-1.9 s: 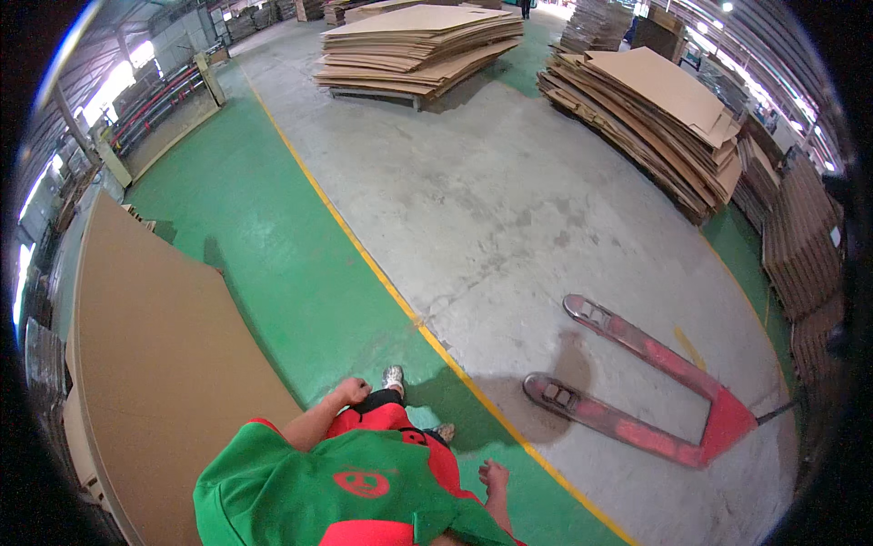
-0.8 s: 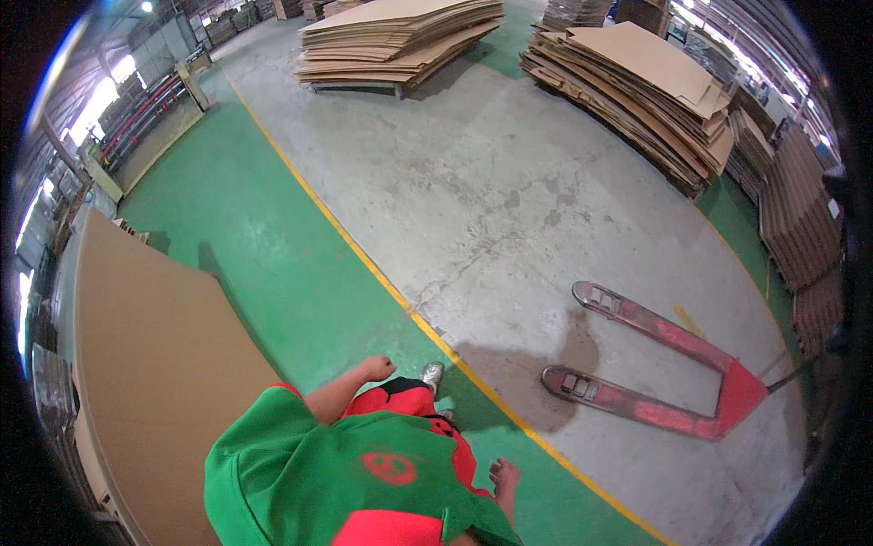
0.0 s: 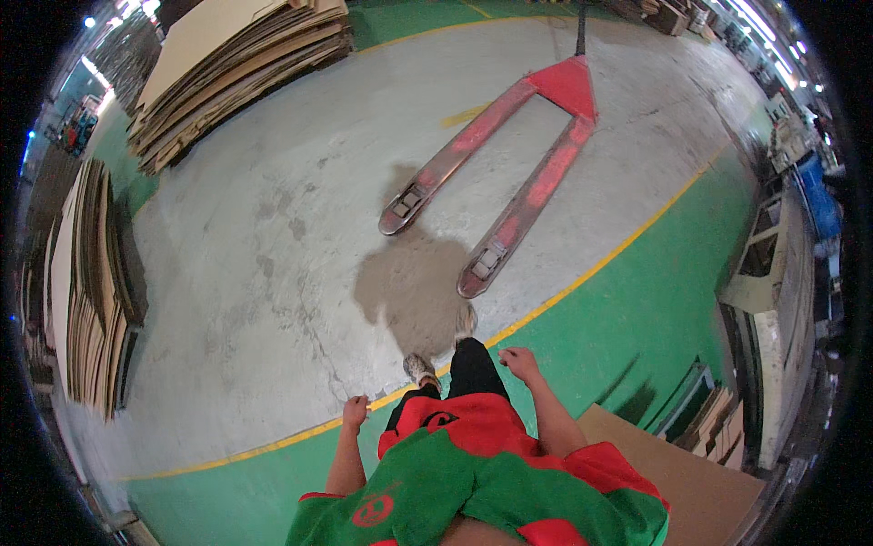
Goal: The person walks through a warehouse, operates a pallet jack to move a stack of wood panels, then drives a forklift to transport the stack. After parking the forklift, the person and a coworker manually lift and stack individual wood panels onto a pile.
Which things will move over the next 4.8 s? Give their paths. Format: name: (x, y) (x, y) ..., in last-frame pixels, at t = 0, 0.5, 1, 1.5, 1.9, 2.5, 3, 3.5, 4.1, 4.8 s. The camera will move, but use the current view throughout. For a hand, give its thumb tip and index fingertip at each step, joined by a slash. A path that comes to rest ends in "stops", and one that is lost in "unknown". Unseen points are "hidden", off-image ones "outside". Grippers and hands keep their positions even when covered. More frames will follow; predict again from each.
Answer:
red pallet jack with black handle: (566, 87) (566, 87) (566, 87) (566, 87) (566, 87) (566, 87) (566, 87) (566, 87) (566, 87) outside
left hand: (364, 395)/(366, 398) (383, 330)/(383, 334) (405, 220)/(404, 227) (419, 146)/(415, 156) (411, 110)/(408, 117) (402, 94)/(400, 98) (420, 38)/(418, 47) (421, 39)/(420, 45) (440, 2)/(439, 8) outside
right hand: (501, 354)/(503, 356) (522, 328)/(522, 333) (536, 273)/(533, 280) (581, 164)/(579, 172) (582, 176)/(584, 176) (500, 105)/(503, 112) (507, 58)/(505, 64) (499, 29)/(501, 33) outside outside

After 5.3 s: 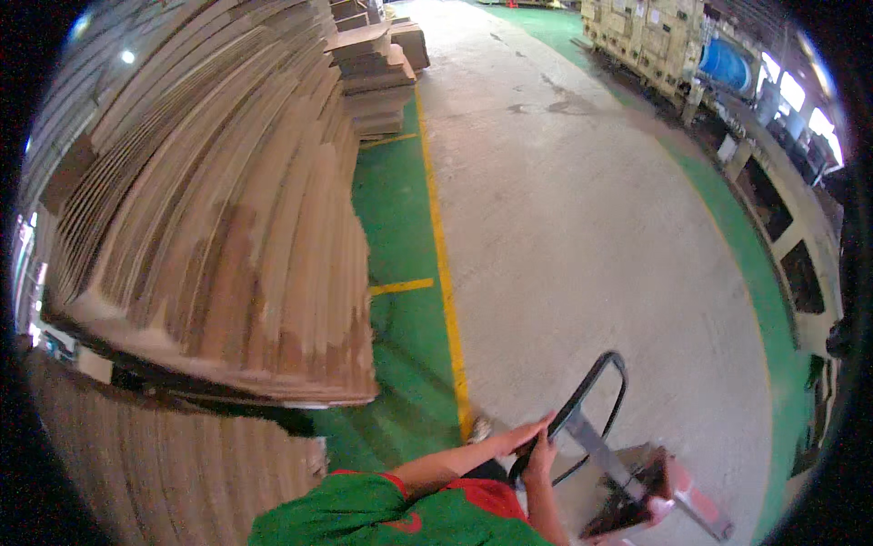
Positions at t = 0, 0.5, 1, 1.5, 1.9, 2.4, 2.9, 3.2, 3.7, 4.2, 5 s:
red pallet jack with black handle: (638, 489) (652, 437) (596, 394) (510, 330) (460, 249) (443, 200) (423, 108) (444, 107) (467, 98) (508, 72) (555, 26)
left hand: (552, 423)/(552, 429) (554, 426)/(549, 438) (501, 349)/(489, 362) (340, 241)/(345, 264) (403, 166)/(407, 184) (422, 148)/(428, 155) (426, 114)/(434, 118) (445, 99)/(450, 110) (471, 79)/(465, 89) (530, 58)/(523, 62) (591, 50)/(595, 51)
right hand: (545, 429)/(537, 437) (542, 422)/(528, 435) (484, 341)/(484, 361) (355, 291)/(349, 308) (359, 199)/(351, 208) (375, 159)/(372, 163) (390, 115)/(379, 115) (411, 99)/(400, 97) (441, 73)/(430, 74) (477, 45)/(471, 42) (538, 14)/(534, 7)

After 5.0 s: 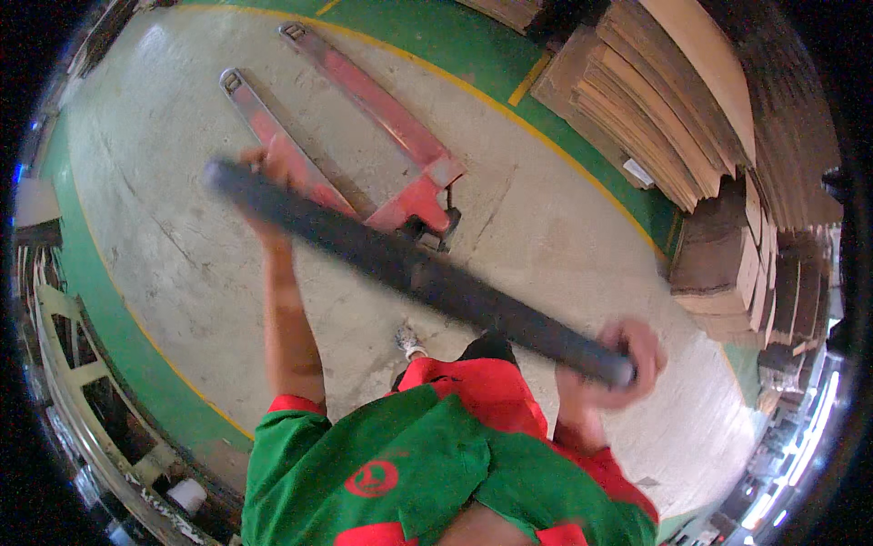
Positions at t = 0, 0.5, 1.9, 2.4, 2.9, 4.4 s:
red pallet jack with black handle: (419, 205) (508, 200) (203, 115) (174, 60) (173, 20) (140, 20)
left hand: (248, 164)/(237, 163) (397, 451)/(412, 446) (190, 186)/(197, 196) (116, 143)/(120, 146) (128, 66)/(130, 67) (93, 54)/(96, 56)
right hand: (590, 333)/(633, 338) (686, 230)/(703, 233) outside outside outside (126, 16)/(127, 11)

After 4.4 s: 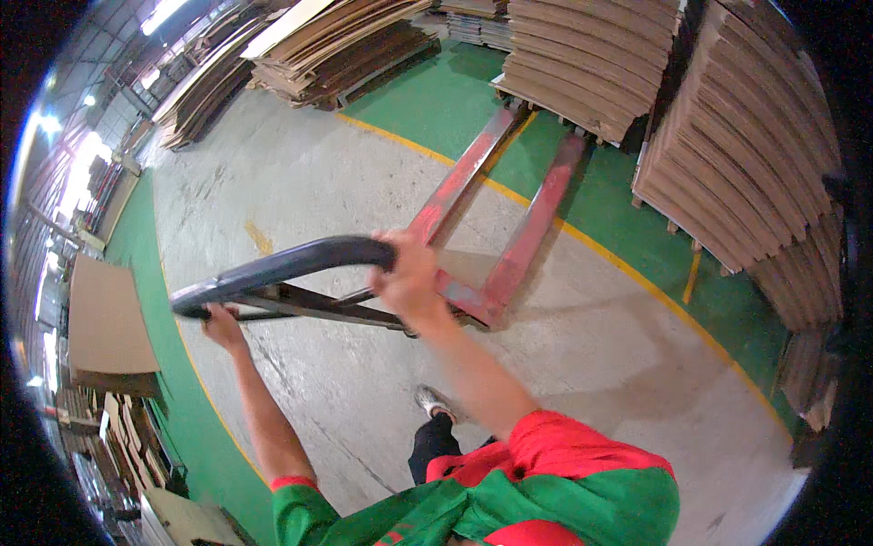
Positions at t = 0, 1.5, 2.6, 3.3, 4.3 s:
red pallet jack with black handle: (458, 298) (518, 129) (518, 129) hidden hidden
left hand: (210, 298)/(224, 304) (305, 190)/(306, 200) (234, 226)/(237, 231) (168, 167)/(170, 169) (181, 129)/(183, 132)
right hand: (382, 255)/(389, 234) (401, 199)/(409, 198) (221, 154)/(223, 155) (242, 149)/(245, 149) (221, 126)/(224, 128)

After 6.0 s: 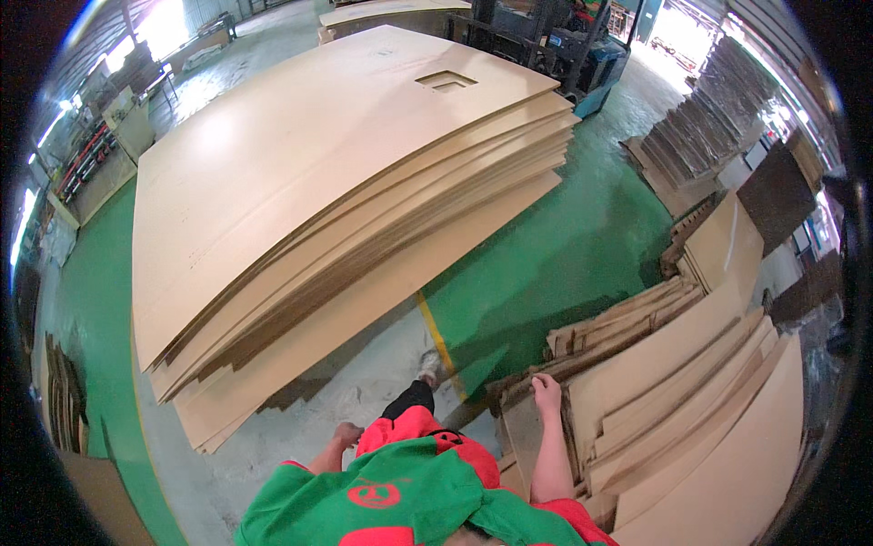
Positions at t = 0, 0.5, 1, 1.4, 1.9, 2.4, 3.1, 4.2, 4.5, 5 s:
left hand: (365, 431)/(359, 439) (472, 259)/(466, 263) (506, 256)/(497, 260) (564, 218)/(558, 223) (591, 171)/(587, 175) (622, 169)/(619, 173) (597, 36)/(591, 32) (581, 15)/(578, 13) (578, 16)/(576, 12) (574, 18)/(576, 15)
right hand: (531, 389)/(530, 387) (529, 379)/(528, 384) (610, 274)/(606, 278) (627, 207)/(623, 211) (653, 219)/(651, 224) (672, 203)/(672, 204) (636, 130)/(637, 133) (603, 40)/(603, 43) (601, 44)/(600, 46) (598, 55)/(593, 56)

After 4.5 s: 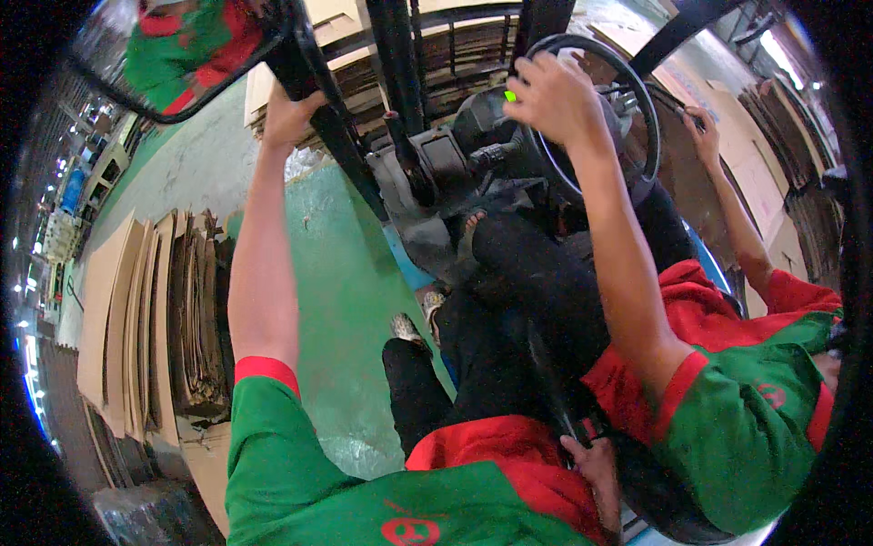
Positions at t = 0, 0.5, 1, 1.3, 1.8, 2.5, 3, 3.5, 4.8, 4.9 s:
left hand: (327, 90)/(315, 70) (337, 94)/(310, 79) (372, 41)/(354, 48) (376, 39)/(359, 42) (378, 60)/(359, 57) (385, 77)/(365, 77) (407, 34)/(390, 33) (368, 24)/(354, 33) (389, 3)/(371, 10) (392, 1)/(374, 7)
right hand: (565, 424)/(580, 430) (530, 408)/(553, 402) (508, 371)/(532, 361) (505, 357)/(513, 369) (500, 365)/(506, 387) (513, 368)/(525, 365) (528, 314)/(537, 312) (497, 307)/(507, 334) (504, 290)/(515, 310) (505, 285)/(519, 300)

